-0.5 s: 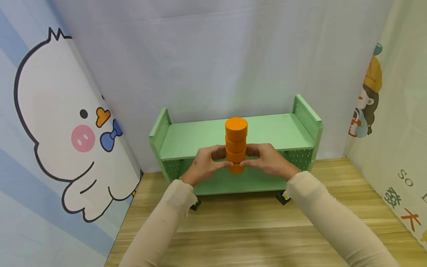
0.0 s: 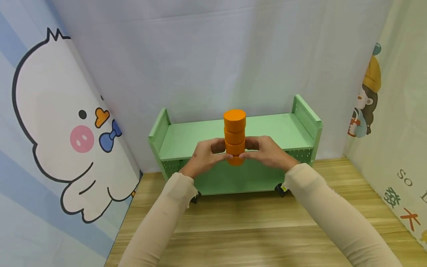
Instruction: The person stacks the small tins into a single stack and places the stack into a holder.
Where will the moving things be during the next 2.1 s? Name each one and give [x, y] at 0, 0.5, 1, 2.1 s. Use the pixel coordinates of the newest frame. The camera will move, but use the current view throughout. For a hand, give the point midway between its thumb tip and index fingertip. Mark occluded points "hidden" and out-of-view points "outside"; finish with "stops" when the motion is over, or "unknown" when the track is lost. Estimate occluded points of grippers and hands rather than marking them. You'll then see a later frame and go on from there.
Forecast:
stack of orange tins: [235, 137] [235, 133] [235, 129] [234, 124]
left hand: [229, 149] [229, 144] [229, 140] [228, 133]
right hand: [234, 148] [234, 144] [233, 140] [233, 134]

